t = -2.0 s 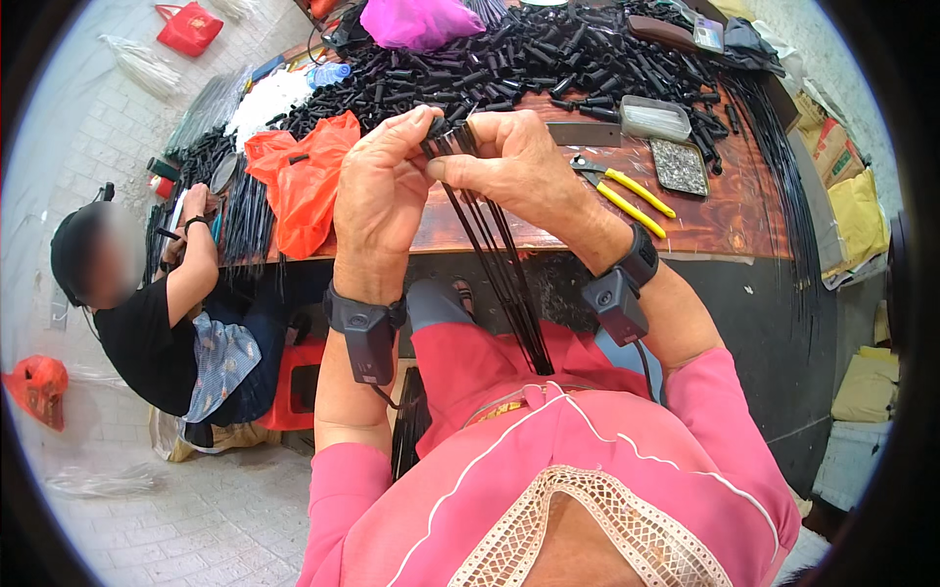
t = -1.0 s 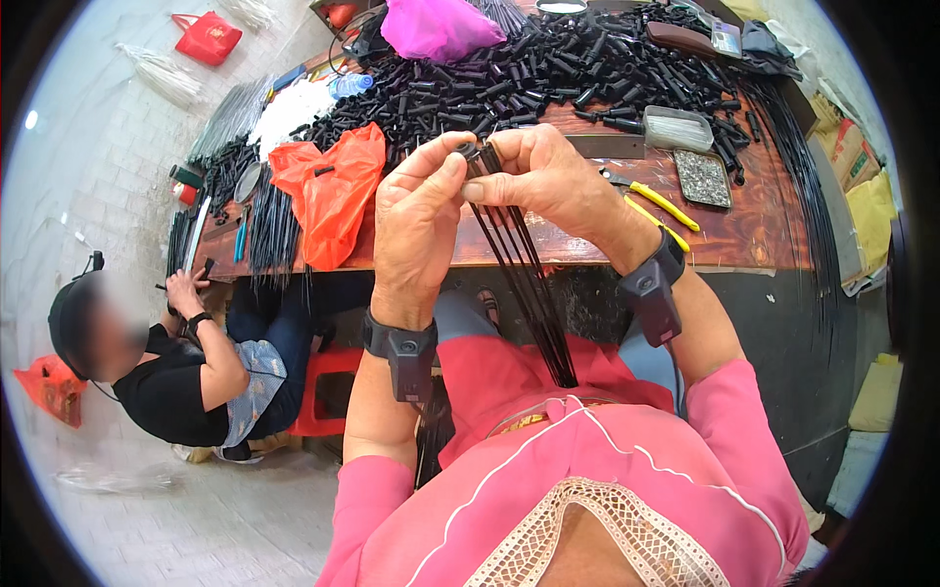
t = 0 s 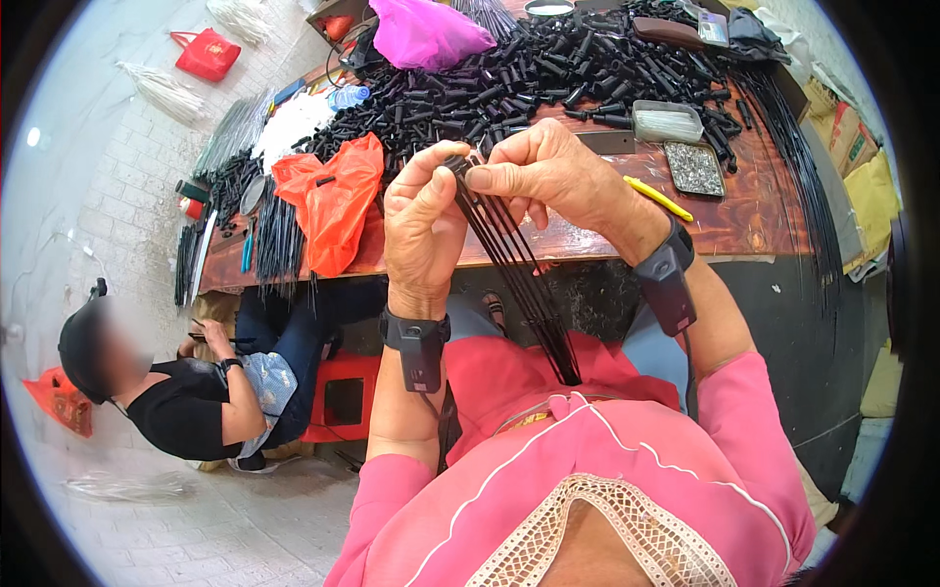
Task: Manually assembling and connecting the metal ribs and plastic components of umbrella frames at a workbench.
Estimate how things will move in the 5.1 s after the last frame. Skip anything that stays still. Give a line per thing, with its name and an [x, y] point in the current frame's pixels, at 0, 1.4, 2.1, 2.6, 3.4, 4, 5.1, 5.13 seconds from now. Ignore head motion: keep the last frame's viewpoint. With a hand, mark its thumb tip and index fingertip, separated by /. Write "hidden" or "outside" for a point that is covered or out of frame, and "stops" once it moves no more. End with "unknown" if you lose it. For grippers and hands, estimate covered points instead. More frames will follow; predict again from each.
black umbrella rib bundle with plastic hub: [517, 269] [514, 273] [514, 267] [472, 224] [489, 302] [515, 289] [474, 303] [473, 306]
yellow-handled cutting pliers: [646, 194] [646, 194] [646, 194] [646, 194] hidden hidden [537, 260] [528, 264]
left hand: [441, 172]/[455, 145] [441, 169]/[455, 164] [467, 172]/[480, 158] [423, 129]/[410, 120] [437, 244]/[486, 257] [450, 232]/[502, 245] [392, 253]/[472, 232] [390, 254]/[473, 233]
right hand: [471, 174]/[488, 197] [468, 177]/[487, 190] [477, 186]/[481, 216] [473, 273]/[481, 253] [529, 269]/[504, 206] [560, 212]/[559, 189] [560, 275]/[537, 249] [555, 270]/[528, 240]

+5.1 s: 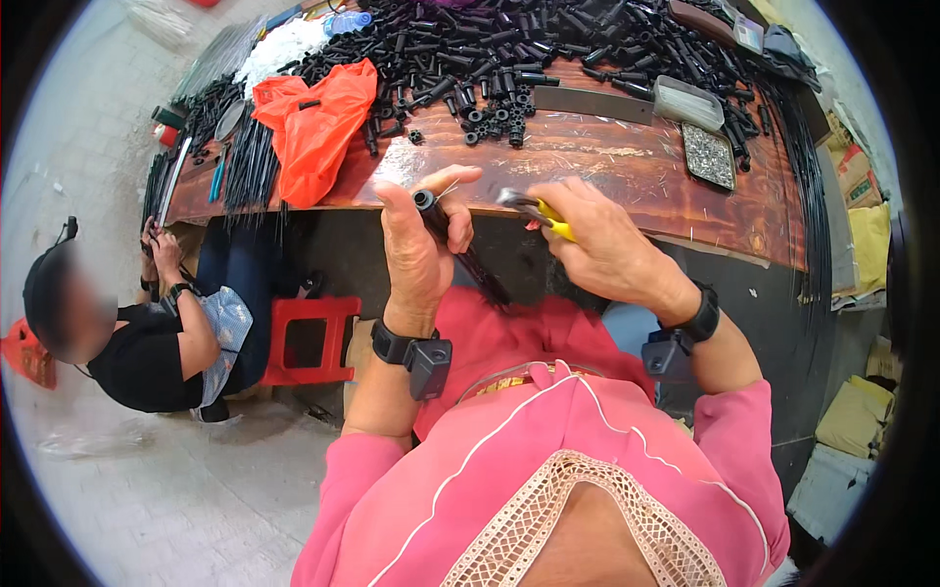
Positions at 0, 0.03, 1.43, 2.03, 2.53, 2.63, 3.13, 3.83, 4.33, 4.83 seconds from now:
black umbrella rib bundle with plastic hub: [464, 252] [463, 256] [441, 259] [475, 264] [480, 251] [480, 251] [459, 244] [449, 254] [468, 248] [509, 239]
yellow-handled cutting pliers: [543, 214] [533, 218] [518, 235] [564, 273] [573, 264] [574, 266] [539, 214] [487, 200] [544, 198] [713, 128]
left hand: [378, 185]/[471, 174] [375, 186]/[472, 175] [482, 267]/[469, 185] [518, 289]/[509, 202] [521, 295]/[517, 207] [521, 292]/[521, 215] [388, 166]/[495, 182] [354, 167]/[457, 161] [381, 158]/[477, 162] [412, 172]/[486, 197]
right hand: [559, 235]/[538, 203] [554, 229]/[530, 192] [558, 269]/[537, 242] [593, 321]/[564, 311] [615, 302]/[595, 298] [612, 331]/[585, 314] [573, 255]/[536, 210] [526, 217]/[504, 131] [572, 203]/[569, 183] [715, 160]/[715, 146]

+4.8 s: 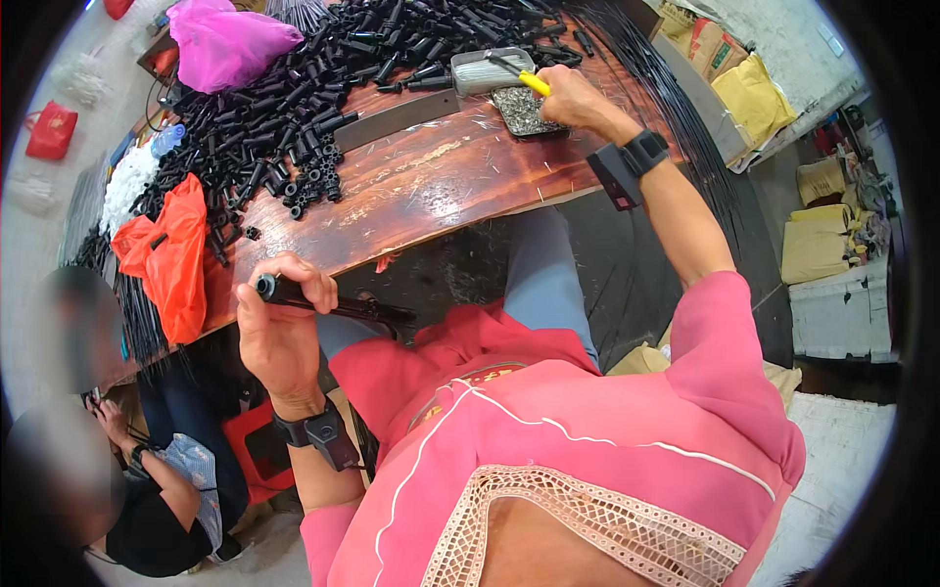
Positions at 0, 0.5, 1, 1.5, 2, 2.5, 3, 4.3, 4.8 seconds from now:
black umbrella rib bundle with plastic hub: [341, 304] [359, 305] [363, 301] [341, 313] [346, 314] [345, 317] [337, 317] stops
yellow-handled cutting pliers: [526, 78] [514, 77] [421, 111] [333, 172] [339, 177] [338, 177] [345, 184] [335, 182] [335, 187]
left hand: [230, 289]/[304, 276] [273, 289]/[339, 272] [300, 257]/[342, 228] [276, 267]/[298, 223] [280, 267]/[304, 223] [273, 270]/[298, 226] stops
right hand: [545, 106]/[541, 93] [537, 99]/[528, 90] [387, 163]/[380, 144] [304, 239]/[296, 208] [309, 239]/[304, 214] [311, 239]/[304, 215] [309, 230]/[306, 210] [301, 241]/[300, 218] [302, 253]/[297, 228]

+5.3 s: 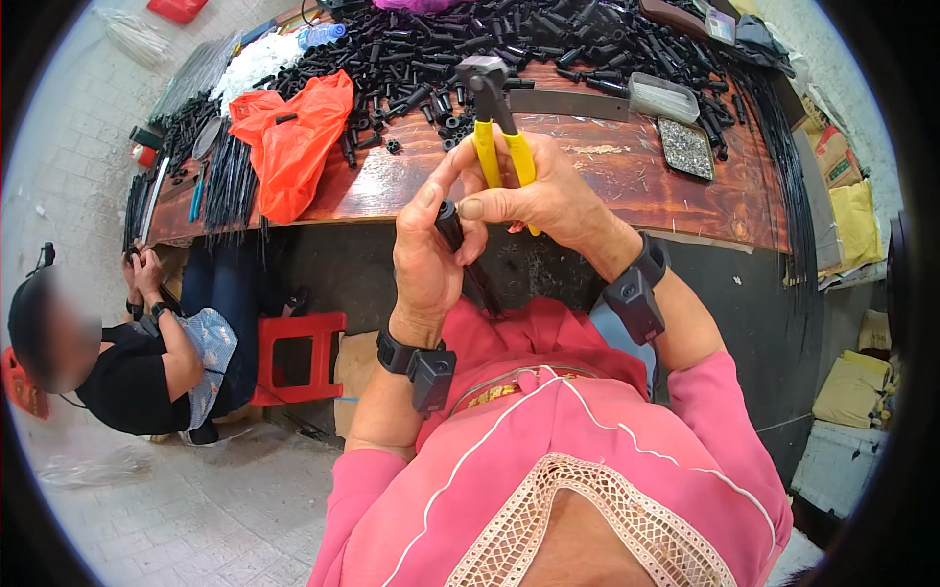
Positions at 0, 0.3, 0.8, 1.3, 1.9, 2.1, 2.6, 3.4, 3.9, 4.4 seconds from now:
black umbrella rib bundle with plastic hub: [470, 264] [448, 268] [441, 274] [436, 272] [434, 276] [428, 275] [434, 285] [440, 276] [435, 259] [230, 300]
yellow-handled cutting pliers: [498, 135] [489, 147] [491, 213] [477, 213] [474, 219] [464, 215] [496, 217] [497, 203] [465, 189] [640, 169]
left hand: [419, 182]/[469, 148] [364, 183]/[442, 163] [360, 188]/[454, 199] [349, 190]/[444, 194] [349, 193]/[442, 198] [337, 198]/[427, 196] [355, 200]/[451, 203] [362, 182]/[464, 193] [329, 175]/[422, 169] [57, 331]/[78, 302]
right hand: [468, 206]/[461, 181] [464, 196]/[474, 186] [532, 221]/[525, 200] [524, 221]/[494, 174] [505, 214]/[510, 196] [499, 216]/[495, 197] [538, 216]/[541, 194] [543, 200]/[544, 178] [507, 192]/[510, 173] [636, 196]/[658, 182]

